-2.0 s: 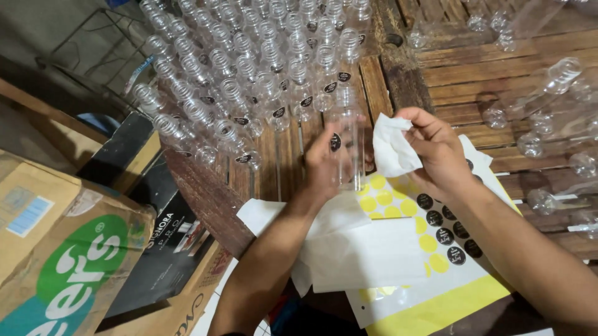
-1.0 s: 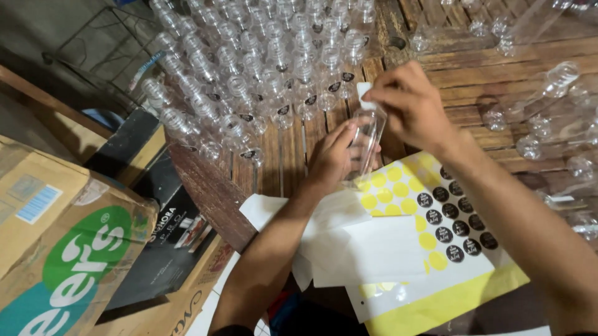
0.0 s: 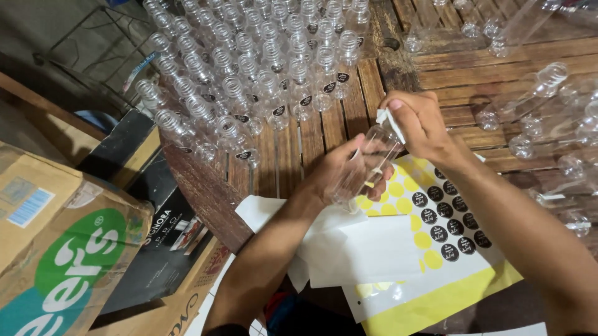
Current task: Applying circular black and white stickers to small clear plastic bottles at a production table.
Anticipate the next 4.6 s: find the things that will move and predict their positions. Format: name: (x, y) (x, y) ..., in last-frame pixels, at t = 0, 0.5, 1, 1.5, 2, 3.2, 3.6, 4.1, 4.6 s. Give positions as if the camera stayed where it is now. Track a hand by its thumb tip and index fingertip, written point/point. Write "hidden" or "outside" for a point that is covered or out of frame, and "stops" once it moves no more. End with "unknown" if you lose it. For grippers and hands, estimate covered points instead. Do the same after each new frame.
clear plastic bottle with round black sticker: (364, 163) (357, 142) (345, 137) (349, 140) (358, 145) (367, 132) (375, 148) (351, 147) (356, 158)
white tissue: (389, 122) (359, 133) (345, 160) (341, 162) (354, 131) (398, 165) (377, 190) (348, 184) (350, 163)
left hand: (361, 136)/(392, 150) (342, 125)/(360, 120) (340, 118)/(355, 117) (335, 124)/(361, 120) (340, 126)/(367, 133) (339, 114)/(365, 114) (356, 131)/(380, 132) (332, 133)/(358, 131) (348, 145)/(365, 145)
right hand: (392, 102)/(380, 120) (366, 129)/(355, 118) (355, 166)/(347, 160) (359, 160)/(345, 163) (362, 136)/(354, 134) (412, 171)/(400, 174) (396, 188)/(385, 191) (358, 184)/(350, 188) (360, 175)/(354, 179)

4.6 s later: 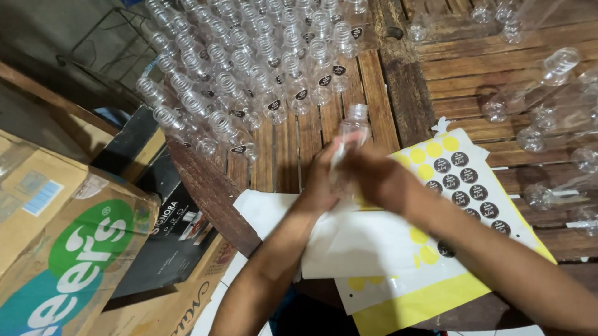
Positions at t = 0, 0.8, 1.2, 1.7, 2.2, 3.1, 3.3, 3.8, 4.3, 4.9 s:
clear plastic bottle with round black sticker: (349, 151) (339, 152) (344, 147) (342, 148) (360, 161) (355, 157) (351, 155) (356, 154) (347, 159) (348, 151)
white tissue: (340, 157) (326, 197) (325, 189) (339, 180) (370, 140) (359, 146) (360, 143) (348, 156) (347, 166) (333, 191)
left hand: (340, 138)/(360, 138) (329, 140)/(354, 135) (333, 139)/(348, 139) (330, 142)/(353, 135) (348, 150)/(363, 142) (354, 198)/(347, 128) (344, 195)/(346, 130) (345, 195)/(346, 135) (328, 185)/(344, 140) (329, 174)/(348, 140)
right hand: (349, 168)/(344, 173) (337, 197)/(333, 201) (337, 193)/(327, 182) (355, 178)/(352, 179) (375, 144)/(364, 141) (369, 163)/(359, 155) (377, 157)/(361, 148) (364, 170)/(350, 164) (356, 182)/(342, 185) (340, 196)/(334, 191)

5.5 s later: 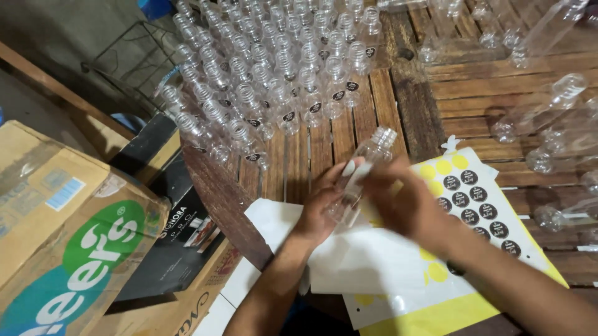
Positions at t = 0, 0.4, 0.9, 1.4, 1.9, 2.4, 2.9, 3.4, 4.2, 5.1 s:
clear plastic bottle with round black sticker: (363, 175) (365, 175) (349, 167) (350, 169) (354, 167) (351, 166) (373, 149) (362, 154) (368, 163) (366, 173)
white tissue: (359, 177) (338, 214) (358, 183) (360, 183) (363, 162) (345, 179) (371, 151) (350, 175) (379, 130) (371, 151)
left hand: (343, 191)/(356, 161) (342, 186)/(360, 160) (331, 176)/(348, 157) (330, 177)/(348, 157) (341, 178)/(350, 157) (333, 181)/(344, 156) (353, 162)/(359, 137) (343, 162)/(364, 144) (341, 166)/(356, 165) (339, 170)/(360, 149)
right hand: (374, 175)/(361, 172) (360, 218)/(345, 220) (357, 204)/(349, 202) (351, 200)/(353, 196) (372, 182)/(371, 179) (351, 217)/(336, 203) (360, 227)/(338, 210) (341, 195)/(336, 199) (376, 192)/(360, 171) (363, 187)/(354, 180)

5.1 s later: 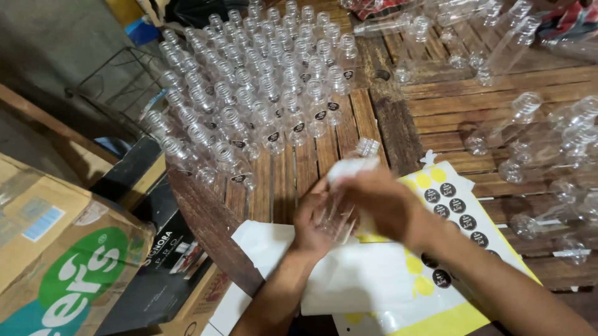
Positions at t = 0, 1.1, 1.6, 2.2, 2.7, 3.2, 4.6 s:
white tissue: (352, 170) (351, 175) (356, 172) (353, 173) (346, 173) (332, 191) (323, 208)
left hand: (324, 189)/(343, 168) (326, 193)/(349, 173) (319, 190)/(348, 171) (330, 193)/(350, 165) (323, 178)/(340, 167) (331, 187)/(350, 178) (325, 181)/(343, 167)
right hand: (346, 206)/(337, 199) (343, 211)/(333, 211) (353, 267)/(319, 246) (356, 222)/(338, 214) (346, 217)/(338, 197) (348, 231)/(330, 221) (340, 239)/(329, 235)

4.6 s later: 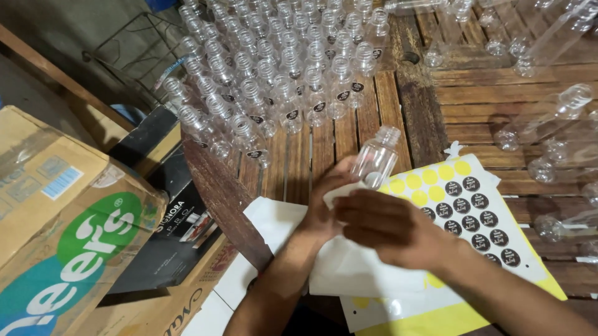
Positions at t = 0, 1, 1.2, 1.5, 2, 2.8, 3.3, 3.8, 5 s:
clear plastic bottle with round black sticker: (372, 172) (377, 180) (368, 173) (363, 171) (365, 175) (372, 181) (370, 177) (372, 173) (386, 155)
white tissue: (344, 194) (379, 154) (347, 191) (338, 207) (370, 161) (381, 150) (379, 151) (359, 173) (372, 170)
left hand: (347, 167)/(366, 153) (355, 173)/(380, 156) (354, 173)/(375, 159) (344, 174)/(369, 155) (347, 165)/(365, 159) (340, 172)/(371, 171) (349, 171)/(366, 164) (349, 173)/(364, 183) (361, 159)/(388, 147)
right hand: (360, 227)/(348, 223) (383, 203)/(364, 189) (363, 245)/(333, 240) (357, 241)/(336, 231) (372, 206)/(358, 193) (365, 175)/(358, 180) (387, 180)/(367, 178) (377, 198)/(354, 196) (388, 194)/(376, 191)

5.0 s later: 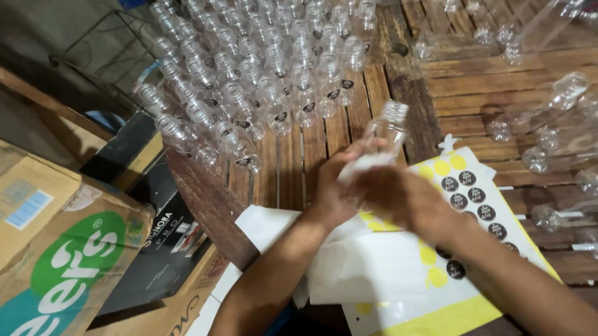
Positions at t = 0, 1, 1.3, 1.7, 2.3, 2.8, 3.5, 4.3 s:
clear plastic bottle with round black sticker: (378, 151) (382, 151) (389, 158) (392, 172) (392, 183) (391, 189) (388, 184) (392, 184)
white tissue: (364, 167) (368, 166) (369, 171) (425, 127) (430, 161) (426, 164) (434, 151) (419, 156)
left hand: (353, 156)/(380, 142) (355, 159)/(377, 153) (362, 161)/(387, 146) (379, 163)/(400, 154) (375, 171)/(394, 161) (381, 176)/(400, 167) (378, 171)/(401, 169) (387, 184)/(395, 160)
right hand: (383, 191)/(370, 188) (375, 216)/(354, 209) (378, 205)/(364, 187) (460, 134)/(441, 134) (429, 157)/(419, 158) (443, 151)/(435, 171) (429, 154)/(425, 126) (429, 143)/(417, 145)

